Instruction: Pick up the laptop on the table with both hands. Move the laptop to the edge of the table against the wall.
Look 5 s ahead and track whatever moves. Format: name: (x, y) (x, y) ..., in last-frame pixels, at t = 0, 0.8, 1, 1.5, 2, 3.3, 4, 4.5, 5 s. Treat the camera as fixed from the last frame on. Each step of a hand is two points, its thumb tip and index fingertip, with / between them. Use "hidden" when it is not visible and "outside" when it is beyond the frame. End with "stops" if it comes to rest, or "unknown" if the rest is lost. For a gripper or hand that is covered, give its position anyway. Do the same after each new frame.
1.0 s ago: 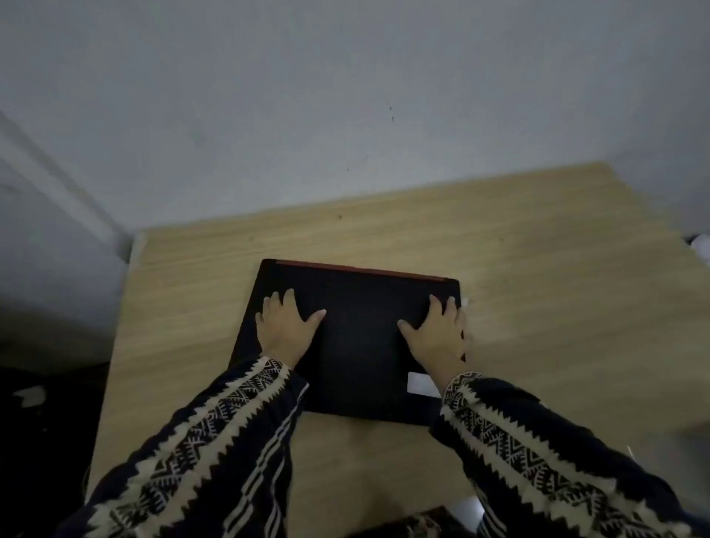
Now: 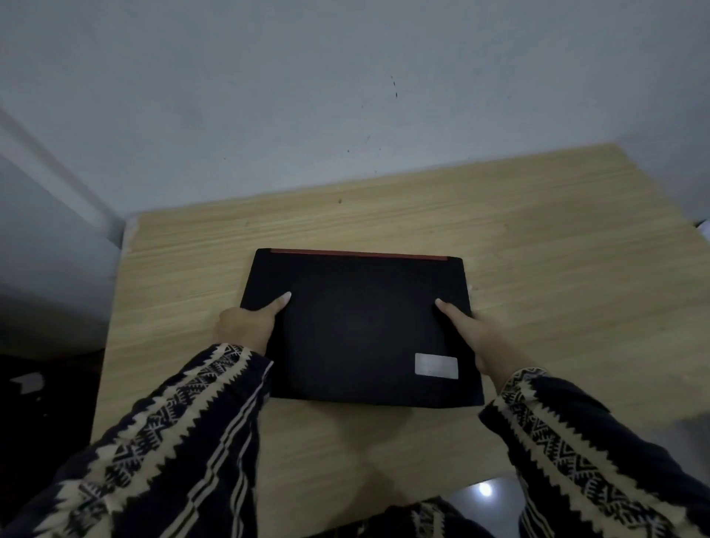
black laptop with red trim: (359, 324) (358, 280) (365, 267) (376, 261) (473, 245) (585, 201) (584, 192) (583, 191) (578, 194)
left hand: (293, 296)/(261, 321) (285, 243)/(245, 273) (291, 243)/(260, 258) (293, 233)/(269, 257) (398, 228)/(374, 254) (528, 181)/(508, 204) (537, 173)/(513, 200) (535, 175)/(517, 208) (521, 182)/(496, 193)
right hand: (430, 300)/(436, 317) (447, 264)/(450, 282) (457, 247)/(458, 270) (459, 245)/(465, 258) (557, 218)/(552, 233) (646, 175)/(648, 202) (646, 165)/(651, 191) (643, 164)/(659, 192) (641, 166)/(659, 195)

